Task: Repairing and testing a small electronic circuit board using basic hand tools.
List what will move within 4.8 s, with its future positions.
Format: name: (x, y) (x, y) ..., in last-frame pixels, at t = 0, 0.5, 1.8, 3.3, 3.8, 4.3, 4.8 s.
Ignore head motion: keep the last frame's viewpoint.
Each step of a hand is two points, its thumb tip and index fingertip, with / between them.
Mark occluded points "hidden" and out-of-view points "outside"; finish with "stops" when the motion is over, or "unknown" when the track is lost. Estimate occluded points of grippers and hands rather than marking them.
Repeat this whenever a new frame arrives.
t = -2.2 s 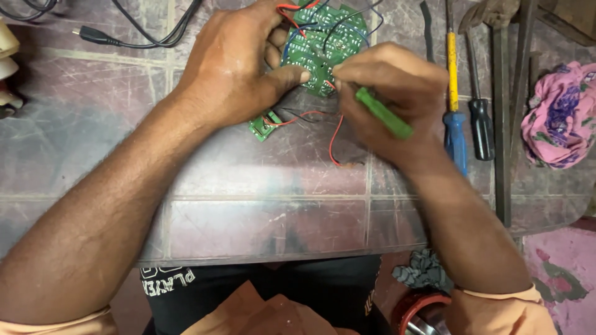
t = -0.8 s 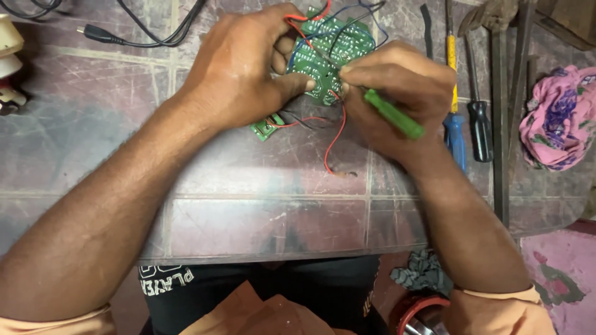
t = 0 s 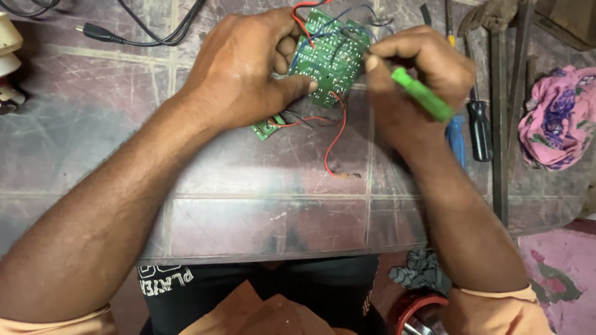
green circuit board with wires: (331, 58) (319, 37) (313, 44) (315, 48) (314, 48) (314, 46) (321, 39)
green-handled screwdriver: (406, 81) (398, 101) (489, 57) (391, 49) (387, 51) (381, 44) (411, 35)
left hand: (312, 90)/(302, 47) (306, 52)/outside (304, 70)/(321, 7) (307, 71)/(328, 4) (310, 68)/(328, 8) (312, 70)/(329, 0) (312, 71)/outside
right hand: (373, 54)/(378, 54) (363, 65)/(362, 66) (421, 42)/(425, 38) (345, 50)/(348, 49) (341, 52)/(347, 52) (336, 47)/(344, 52) (358, 45)/(364, 44)

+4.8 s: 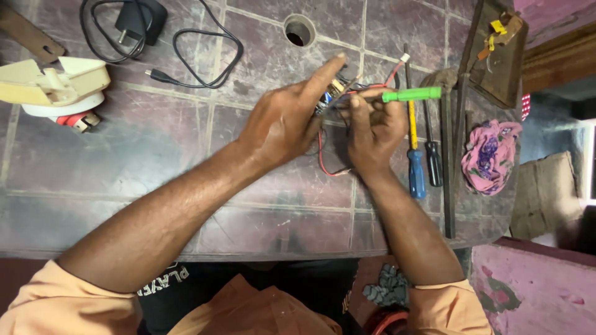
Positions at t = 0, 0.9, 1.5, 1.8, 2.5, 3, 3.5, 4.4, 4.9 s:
green circuit board with wires: (332, 95) (343, 103) (345, 101) (329, 97) (326, 100) (326, 100) (327, 102) (326, 99) (320, 97)
green-handled screwdriver: (393, 96) (386, 78) (381, 71) (397, 76) (384, 101) (380, 102) (382, 100) (371, 108) (362, 117)
left hand: (321, 114)/(340, 57) (353, 145)/(346, 64) (354, 144)/(352, 74) (329, 121)/(337, 69) (324, 116)/(323, 86) (327, 115)/(326, 90) (321, 120)/(329, 91) (319, 96)/(320, 87) (309, 83)/(307, 77)
right hand: (356, 99)/(359, 98) (362, 94)/(352, 79) (372, 81)/(349, 76) (363, 85)/(365, 84) (352, 102)/(348, 104) (348, 101)/(345, 104) (351, 103)/(353, 103) (341, 102)/(341, 105) (333, 105)/(340, 111)

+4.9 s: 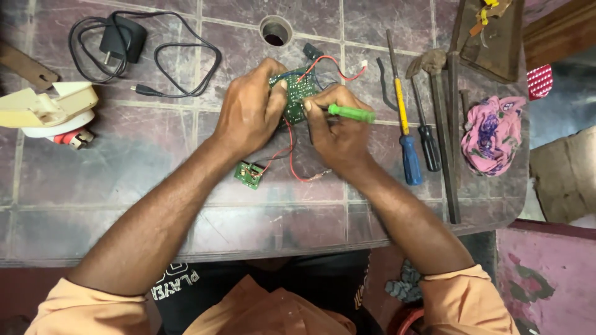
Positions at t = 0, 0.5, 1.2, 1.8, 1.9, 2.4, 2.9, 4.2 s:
green circuit board with wires: (296, 96) (294, 96) (290, 82) (308, 101) stops
green-handled screwdriver: (339, 111) (342, 124) (458, 102) (385, 118) (389, 106) (350, 111) stops
left hand: (283, 83)/(281, 77) (291, 107)/(286, 85) (286, 97)/(282, 66) (302, 117)/(303, 88) (303, 118)/(305, 92) stops
right hand: (308, 101)/(316, 106) (309, 107)/(317, 106) (515, 100)/(454, 40) (407, 108)/(415, 88) (409, 104)/(423, 91) (350, 110)/(371, 90) (341, 110)/(368, 85) (342, 109)/(367, 85)

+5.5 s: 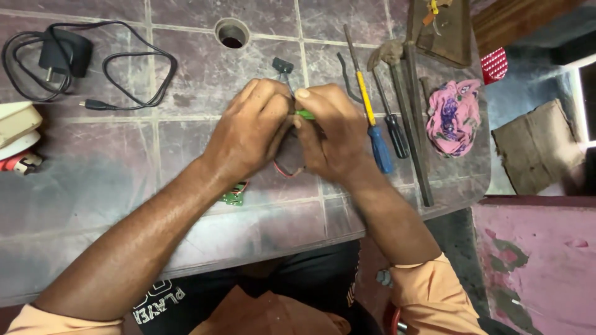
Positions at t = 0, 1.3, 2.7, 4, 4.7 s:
green circuit board with wires: (290, 114) (302, 122) (294, 132) stops
green-handled screwdriver: (303, 114) (296, 98) (303, 108) (294, 101) (295, 105)
long metal chisel: (416, 102) (421, 108) (373, 141) (362, 144) (373, 136)
right hand: (293, 116)/(301, 92) (423, 129)/(434, 118) (386, 174)/(388, 147) (380, 182)/(381, 149) (390, 177)/(395, 152)

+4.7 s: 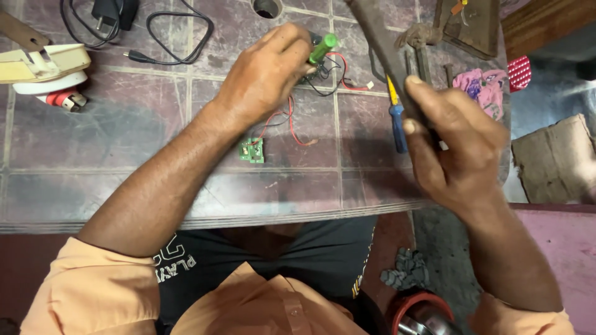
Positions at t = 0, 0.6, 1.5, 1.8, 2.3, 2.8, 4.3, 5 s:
green-handled screwdriver: (319, 53) (314, 46) (316, 48) (320, 52) (321, 53) (309, 43) (319, 47) (324, 53)
long metal chisel: (393, 65) (392, 68) (383, 72) (384, 64) (380, 68) (378, 78) (382, 78) (427, 69)
right hand: (407, 115)/(414, 83) (410, 116)/(418, 83) (404, 120)/(407, 83) (405, 115)/(408, 83) (400, 121)/(403, 93) (403, 126)/(405, 96) (402, 126)/(406, 94) (433, 122)/(451, 100)

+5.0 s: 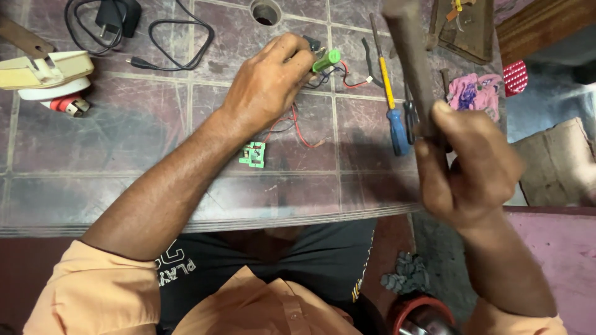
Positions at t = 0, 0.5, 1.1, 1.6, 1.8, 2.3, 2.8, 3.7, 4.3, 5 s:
green-handled screwdriver: (322, 63) (304, 50) (311, 52) (321, 65) (319, 69) (324, 63) (304, 45) (309, 48) (320, 59) (314, 54)
long metal chisel: (419, 79) (374, 102) (382, 97) (377, 95) (366, 103) (369, 111) (385, 105) (382, 106) (378, 108) (363, 101)
left hand: (313, 75)/(307, 66) (306, 69)/(297, 53) (308, 71)/(301, 55) (309, 72)/(303, 64) (308, 72)/(307, 65) (309, 74)/(309, 64) (308, 64)/(301, 43) (306, 65)/(302, 49) stops
right hand: (426, 129)/(442, 108) (394, 148)/(396, 122) (399, 141)/(403, 113) (395, 140)/(398, 115) (385, 144)/(386, 120) (391, 150)/(385, 120) (393, 147)/(403, 121) (388, 146)/(395, 120) (387, 143)/(400, 120) (372, 138)/(380, 108)

